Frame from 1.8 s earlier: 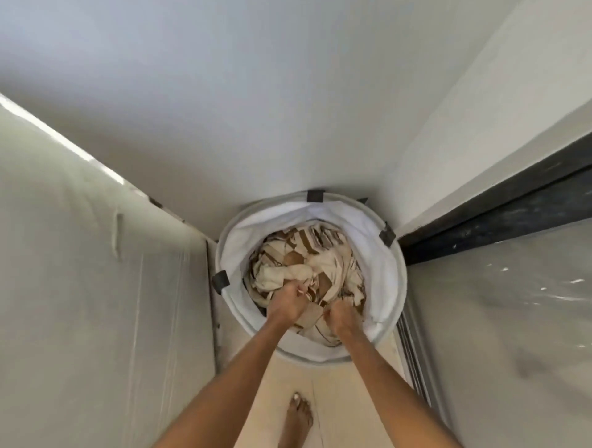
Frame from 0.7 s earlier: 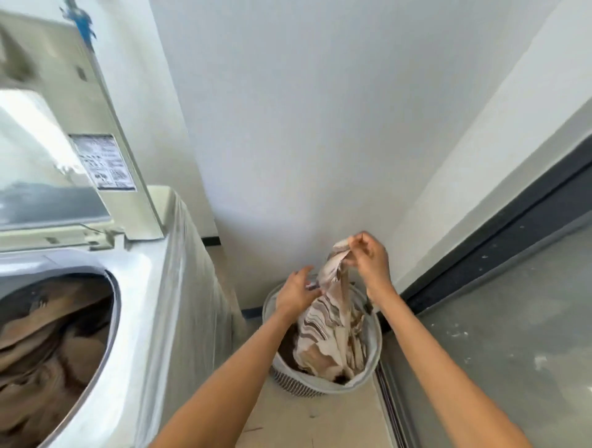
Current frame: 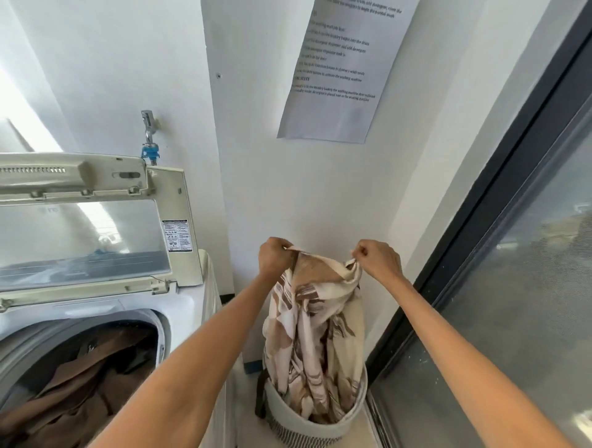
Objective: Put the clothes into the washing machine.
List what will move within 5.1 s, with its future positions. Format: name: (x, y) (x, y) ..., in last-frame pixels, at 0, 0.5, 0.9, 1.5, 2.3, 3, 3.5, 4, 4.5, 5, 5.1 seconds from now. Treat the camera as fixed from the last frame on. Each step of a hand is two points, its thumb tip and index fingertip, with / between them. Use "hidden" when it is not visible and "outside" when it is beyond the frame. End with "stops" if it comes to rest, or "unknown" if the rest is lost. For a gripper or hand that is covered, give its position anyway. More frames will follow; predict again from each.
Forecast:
beige and brown patterned sheet: (314, 333) (308, 315) (302, 268) (290, 266) (279, 257) (229, 259) (66, 271) (93, 309) (113, 311) (130, 259) (129, 258)
left hand: (289, 253)/(295, 250) (318, 165)/(331, 163) (242, 98)/(244, 102) (293, 143)/(291, 131) (265, 103)/(258, 108) (84, 98)/(84, 106) outside outside outside outside outside
right hand: (353, 249)/(357, 258) (308, 260)/(323, 241) (343, 107)/(342, 104) (339, 87)/(335, 98) (294, 237)/(308, 225) (233, 124)/(221, 107) outside (5, 120)/outside (21, 161)/(19, 134) (176, 232)/(194, 230) (175, 199)/(190, 201)

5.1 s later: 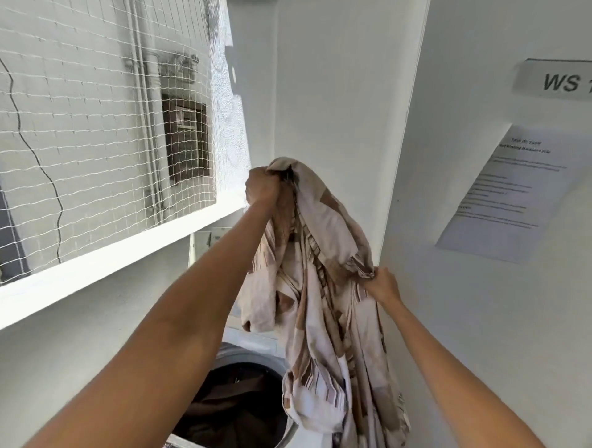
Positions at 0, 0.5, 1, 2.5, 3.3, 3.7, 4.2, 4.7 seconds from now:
beige and brown patterned sheet: (322, 309) (286, 296) (293, 317) (228, 310) (254, 370) (249, 382) (256, 379) (235, 339)
left hand: (276, 173)/(279, 177) (240, 187)/(236, 195) (280, 191)/(273, 189) (195, 208)/(196, 210) (243, 310)/(230, 295) (218, 317)/(225, 307) (224, 331)/(231, 322) (197, 292)/(205, 283)
right hand: (355, 277)/(362, 280) (301, 155)/(296, 159) (286, 183)/(272, 177) (254, 192)/(244, 175) (279, 282)/(271, 276) (280, 348)/(285, 323) (320, 371)/(318, 366) (254, 240)/(249, 240)

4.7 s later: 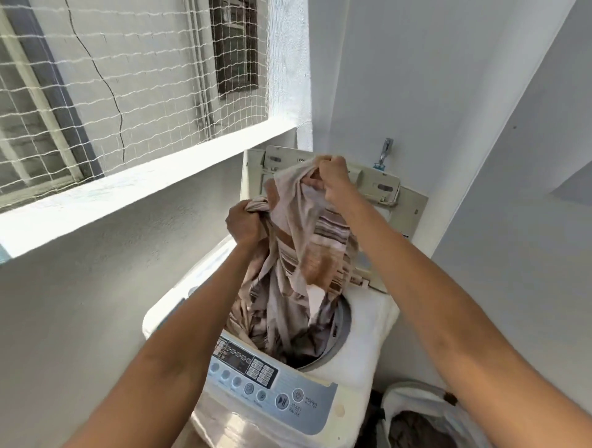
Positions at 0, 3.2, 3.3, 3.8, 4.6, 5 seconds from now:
beige and brown patterned sheet: (294, 268) (277, 329) (281, 328) (277, 321) stops
left hand: (254, 214)/(261, 206) (281, 317)/(272, 319) (279, 308)/(274, 310) (414, 300)/(418, 303) outside outside
right hand: (317, 163)/(311, 163) (276, 350)/(280, 333) (285, 328)/(291, 328) (418, 304)/(417, 297) outside outside

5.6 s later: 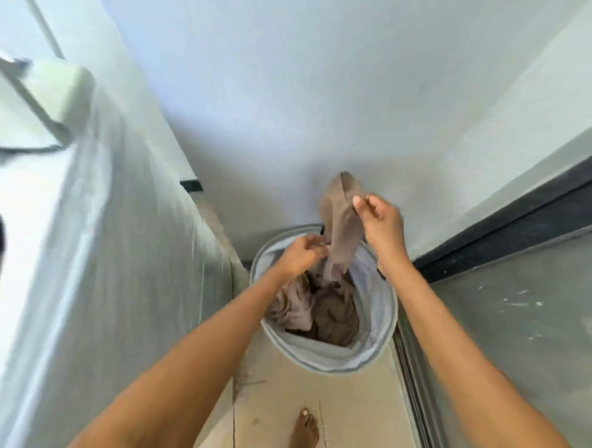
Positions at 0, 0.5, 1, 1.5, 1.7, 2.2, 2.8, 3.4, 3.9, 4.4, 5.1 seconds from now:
plain taupe sheet: (328, 263) (329, 242) (307, 279) (347, 265) (359, 254) (347, 215) (323, 119) (371, 70) (264, 200) (266, 165) (303, 36)
left hand: (329, 250)/(328, 245) outside/(380, 7) unknown
right hand: (355, 199)/(361, 220) outside unknown

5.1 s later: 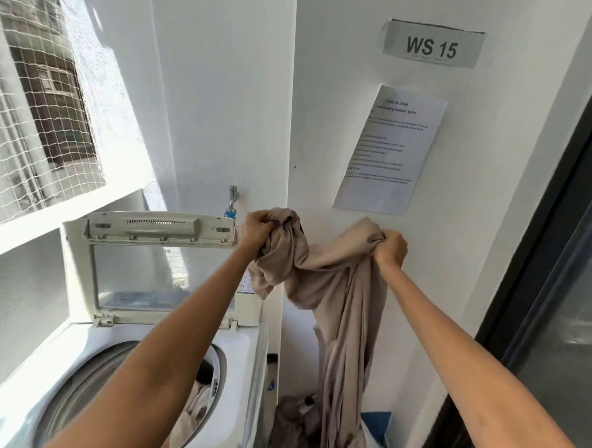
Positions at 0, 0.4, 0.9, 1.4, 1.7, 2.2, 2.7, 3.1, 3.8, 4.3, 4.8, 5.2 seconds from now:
plain taupe sheet: (340, 300) (337, 264) (272, 307) (256, 325) (269, 336) (283, 330) (281, 287) (252, 248) (202, 294) (205, 296) (230, 278) (204, 261)
left hand: (274, 225)/(277, 227) (268, 237)/(272, 233) (180, 289)/(188, 280) (234, 267)/(228, 237) (256, 269)/(253, 262) (265, 238)/(266, 240) (196, 223)/(194, 223) (192, 210)/(192, 211) (171, 213)/(170, 203) (160, 219)/(159, 222) (125, 234)/(120, 239) (100, 235)/(95, 229)
right hand: (378, 241)/(369, 242) (360, 131)/(356, 129) (284, 218)/(276, 228) (258, 255)/(244, 242) (289, 271)/(271, 262) (280, 333)/(290, 312) (317, 230)/(312, 229) (262, 107)/(250, 101) (182, 197)/(160, 194) (223, 330)/(249, 293) (265, 187)/(258, 182) (213, 123)/(199, 115)

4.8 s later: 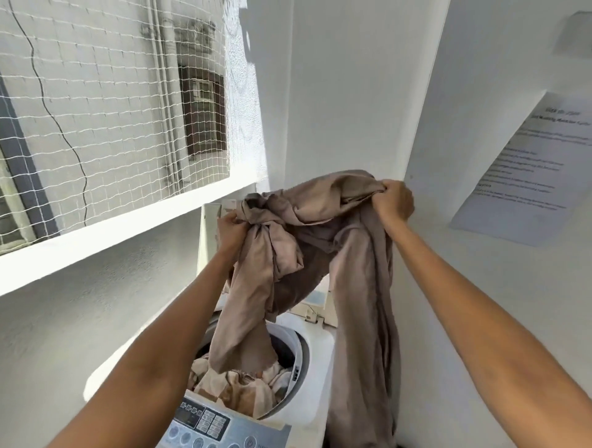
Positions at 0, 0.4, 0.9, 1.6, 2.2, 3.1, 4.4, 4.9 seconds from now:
plain taupe sheet: (333, 277) (313, 257) (293, 304) (294, 315) (304, 307) (282, 304) (288, 293) (283, 293)
left hand: (253, 222)/(251, 225) (237, 220)/(234, 214) (231, 302)/(227, 291) (268, 220)/(272, 222) (244, 217)/(252, 210) (257, 213)/(243, 193) (235, 207)/(239, 210) (254, 183)/(235, 170)
right hand: (382, 196)/(374, 190) (345, 131)/(332, 124) (292, 191)/(283, 192) (294, 230)/(295, 201) (340, 257)/(344, 262) (303, 186)/(293, 184) (328, 176)/(319, 172) (301, 168)/(292, 169)

